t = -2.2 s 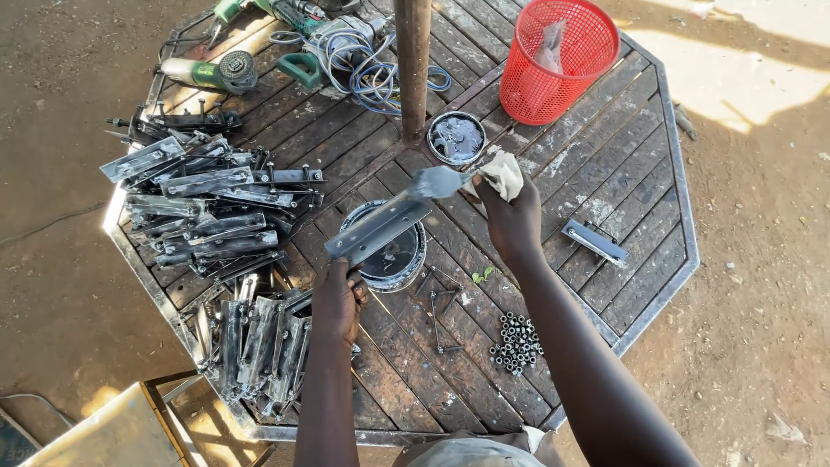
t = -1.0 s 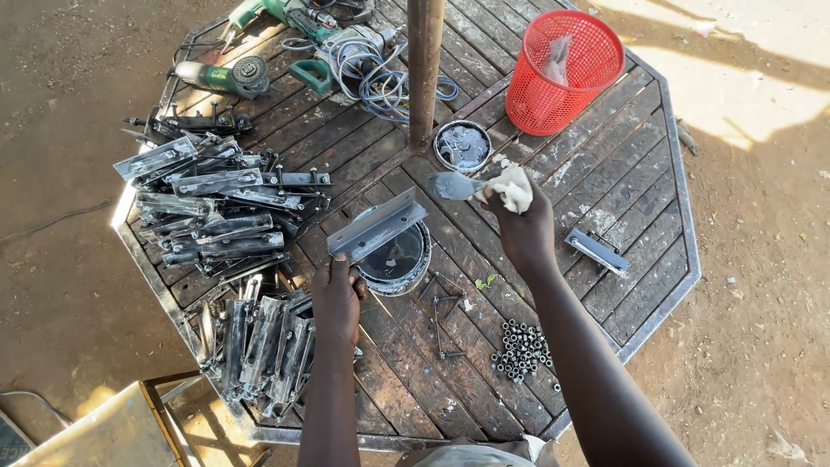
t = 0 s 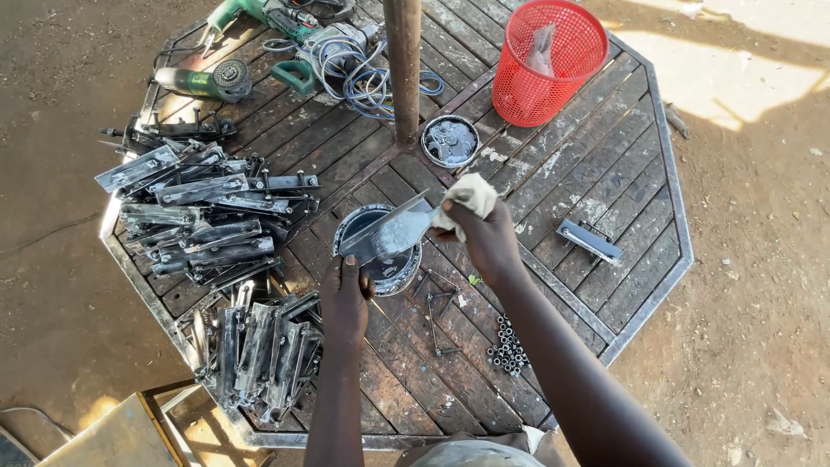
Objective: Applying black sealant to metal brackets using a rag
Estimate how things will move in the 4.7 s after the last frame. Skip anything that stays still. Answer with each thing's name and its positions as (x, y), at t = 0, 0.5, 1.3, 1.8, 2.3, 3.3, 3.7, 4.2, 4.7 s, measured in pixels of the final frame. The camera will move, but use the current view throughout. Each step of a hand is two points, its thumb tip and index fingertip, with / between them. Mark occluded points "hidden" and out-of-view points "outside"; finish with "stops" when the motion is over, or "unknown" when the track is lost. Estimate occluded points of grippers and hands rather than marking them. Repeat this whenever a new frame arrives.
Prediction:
paintbrush with rag-wrapped handle: (438, 218) (496, 229) (433, 227) (415, 269) (421, 279) (453, 247) (431, 301) (426, 278) (376, 233)
grey metal angle bracket with two holes: (385, 231) (373, 275) (382, 292) (384, 291) (387, 294) (393, 274) (385, 260) (376, 265) (325, 286)
left hand: (346, 258)/(364, 267) (341, 299)/(358, 304) (344, 324)/(352, 316) (348, 327)/(351, 308) (357, 331)/(361, 319) (373, 304)/(370, 322) (366, 296)/(369, 314) (360, 299)/(356, 317) (313, 313)/(321, 319)
right hand: (450, 203)/(451, 202) (508, 219)/(511, 220) (439, 232)/(442, 221) (419, 281)/(422, 269) (429, 276)/(434, 279) (460, 257)/(459, 250) (442, 308)/(430, 284) (461, 284)/(426, 263) (380, 234)/(385, 215)

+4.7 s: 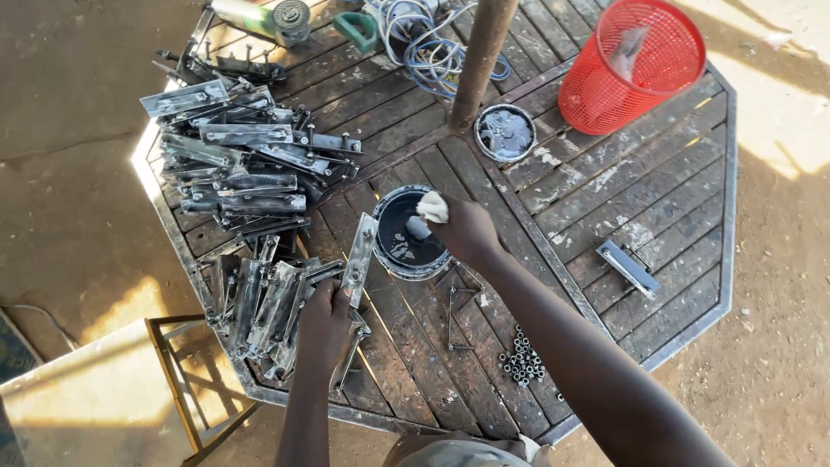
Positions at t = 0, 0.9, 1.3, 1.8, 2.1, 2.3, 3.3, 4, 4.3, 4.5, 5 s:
paintbrush with rag-wrapped handle: (425, 217) (473, 217) (456, 221) (453, 221) (452, 218) (488, 199) (487, 226) (494, 212) (477, 216) (516, 194) (485, 217)
grey metal angle bracket with two holes: (359, 259) (388, 245) (399, 243) (407, 247) (407, 248) (410, 243) (406, 248) (408, 244) (411, 243) (405, 242) (420, 240)
left hand: (343, 285)/(348, 291) (365, 272)/(373, 276) (374, 265)/(376, 265) (373, 258)/(379, 255) (377, 256)/(380, 247) (370, 257)/(374, 246) (364, 265)/(368, 256) (367, 263)/(370, 251) (370, 257)/(379, 255) (361, 263)/(371, 275) (382, 265)/(379, 277)
right hand: (430, 220)/(437, 199) (489, 212)/(489, 211) (470, 208)/(471, 208) (467, 204)/(469, 204) (468, 200)/(471, 198) (503, 185)/(503, 187) (503, 213)/(504, 216) (511, 202)/(512, 203) (492, 206)/(493, 204) (531, 189)/(530, 191) (504, 209)/(504, 199)

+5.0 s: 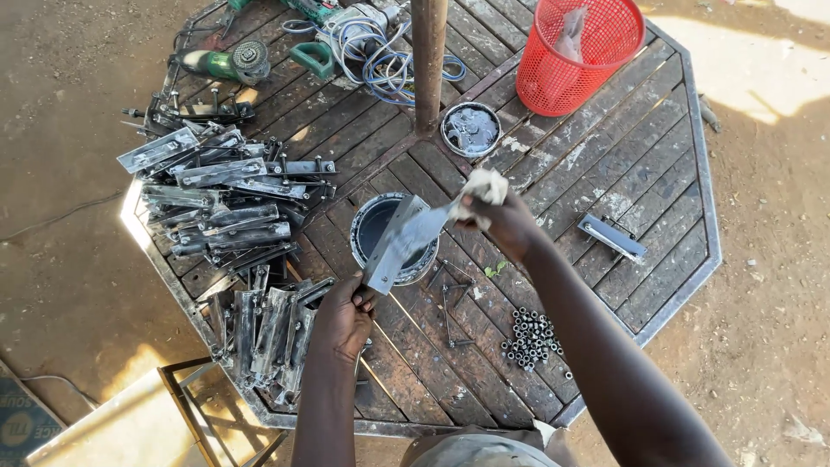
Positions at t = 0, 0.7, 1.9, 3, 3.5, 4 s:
paintbrush with rag-wrapped handle: (451, 211) (494, 172) (502, 192) (453, 229) (450, 230) (470, 196)
grey metal angle bracket with two holes: (396, 244) (400, 248) (398, 253) (378, 266) (379, 270) (389, 256)
left hand: (363, 274)/(362, 285) (369, 271)/(365, 287) (367, 280)/(374, 277) (370, 307)/(361, 313) (380, 308)/(382, 309) (376, 298)/(377, 298)
right hand: (466, 201)/(466, 191) (507, 161)/(508, 160) (516, 180)/(518, 181) (465, 214)/(469, 215) (460, 215)/(462, 217) (479, 187)/(479, 183)

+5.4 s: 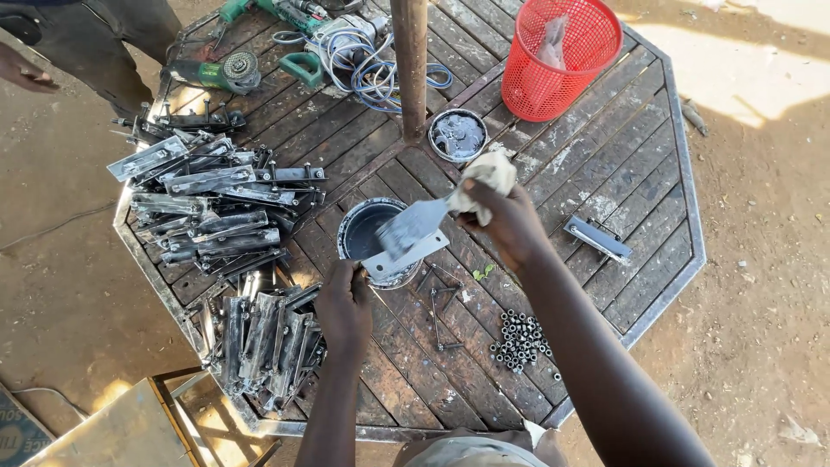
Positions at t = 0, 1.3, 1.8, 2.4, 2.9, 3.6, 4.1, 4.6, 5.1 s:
paintbrush with rag-wrapped handle: (447, 205) (484, 220) (427, 230) (429, 239) stops
grey metal angle bracket with two holes: (406, 256) (368, 272) (358, 296) (348, 285) (348, 315) (358, 329) (360, 352) (383, 315) (394, 278)
thin metal strip with two bolts: (425, 278) (425, 278) (425, 278) (425, 278) (425, 278) (425, 278) (441, 281) (474, 292) (460, 260)
left hand: (355, 267)/(360, 268) (328, 303)/(326, 301) (324, 333)/(326, 334) (319, 319)/(320, 316) (352, 358)/(356, 350) (391, 372)/(392, 380) (390, 401)/(393, 409) (417, 360)/(415, 365) (431, 326)/(429, 332)
right hand: (465, 182)/(466, 186) (506, 215)/(501, 218) (440, 242)/(437, 243) (494, 249)/(468, 250) (443, 327)/(456, 336) (460, 329)/(458, 331) (447, 294)/(453, 286) (476, 286)/(462, 299) (473, 256)/(456, 264)

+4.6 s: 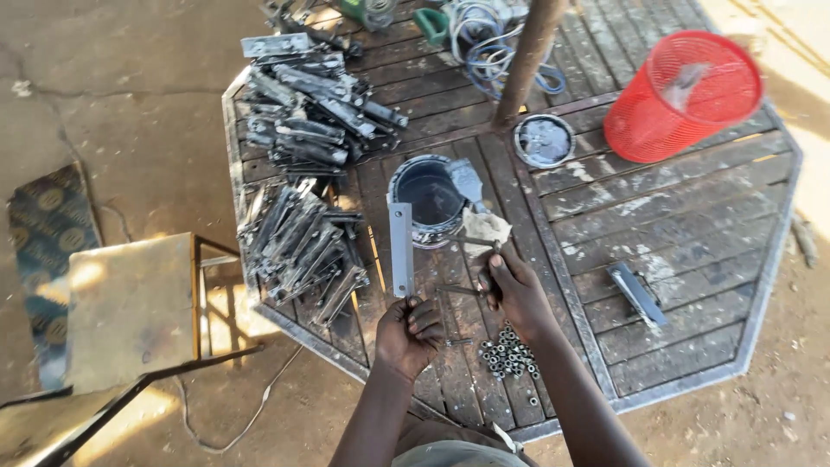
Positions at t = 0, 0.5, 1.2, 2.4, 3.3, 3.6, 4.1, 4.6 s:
grey metal angle bracket with two holes: (402, 249) (427, 216) (441, 228) (467, 242) (459, 277) (453, 285) (462, 292) (454, 297)
thin metal strip with two bolts: (492, 269) (493, 229) (495, 244) (479, 252) (473, 267) (464, 271) (462, 274) (459, 302)
left hand: (413, 303)/(410, 305) (440, 274)/(435, 278) (451, 289)/(445, 291) (462, 299)/(458, 305) (448, 308)/(451, 313) (438, 314)/(441, 320) (435, 300)/(441, 309) (441, 297)/(437, 302)
right hand: (497, 257)/(478, 264) (507, 222)/(488, 224) (510, 238)/(492, 241) (497, 258)/(496, 245) (464, 255)/(489, 219) (467, 269)/(486, 235) (478, 268)/(472, 237) (473, 309)/(475, 303)

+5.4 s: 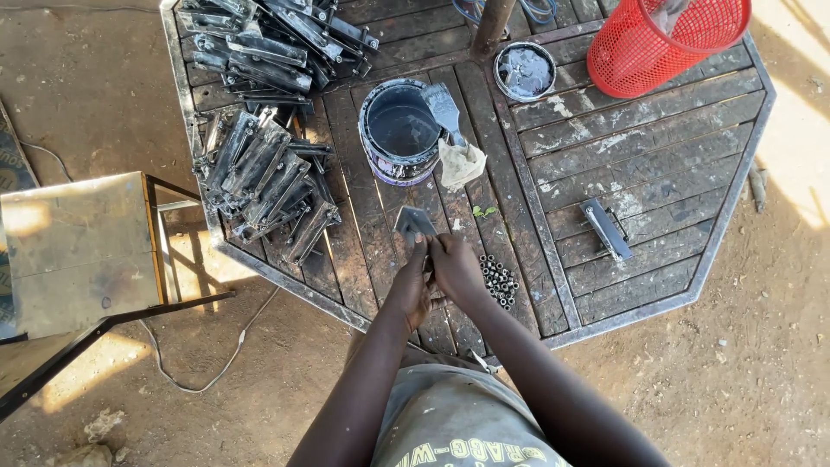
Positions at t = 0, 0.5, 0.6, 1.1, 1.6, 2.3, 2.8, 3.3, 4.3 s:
paintbrush with rag-wrapped handle: (455, 135) (455, 135) (455, 135) (455, 135) (455, 135) (446, 128) (449, 161) (444, 190) (483, 167)
grey metal angle bracket with two holes: (416, 231) (399, 236) (387, 234) (376, 247) (375, 250) (359, 248) (365, 220) (395, 187) (390, 170)
thin metal strip with two bolts: (423, 244) (404, 246) (391, 244) (376, 248) (374, 250) (352, 249) hidden hidden hidden
thin metal strip with two bolts: (414, 243) (414, 243) (414, 243) (410, 226) (448, 225) (457, 230) stops
left hand: (425, 235)/(435, 248) (409, 235)/(416, 260) (397, 235)/(405, 262) (378, 259)/(372, 288) (376, 257)/(367, 290) (366, 255)/(336, 272) (379, 216)/(328, 220) (394, 185)/(353, 188) (387, 164)/(346, 166)
right hand: (428, 241)/(425, 261) (419, 257)/(411, 264) (427, 253)/(422, 257) (413, 255)/(427, 249) (452, 252)/(452, 238) (446, 137)/(481, 134) (463, 184)/(466, 164) (451, 203)/(454, 190) (490, 183)/(493, 168)

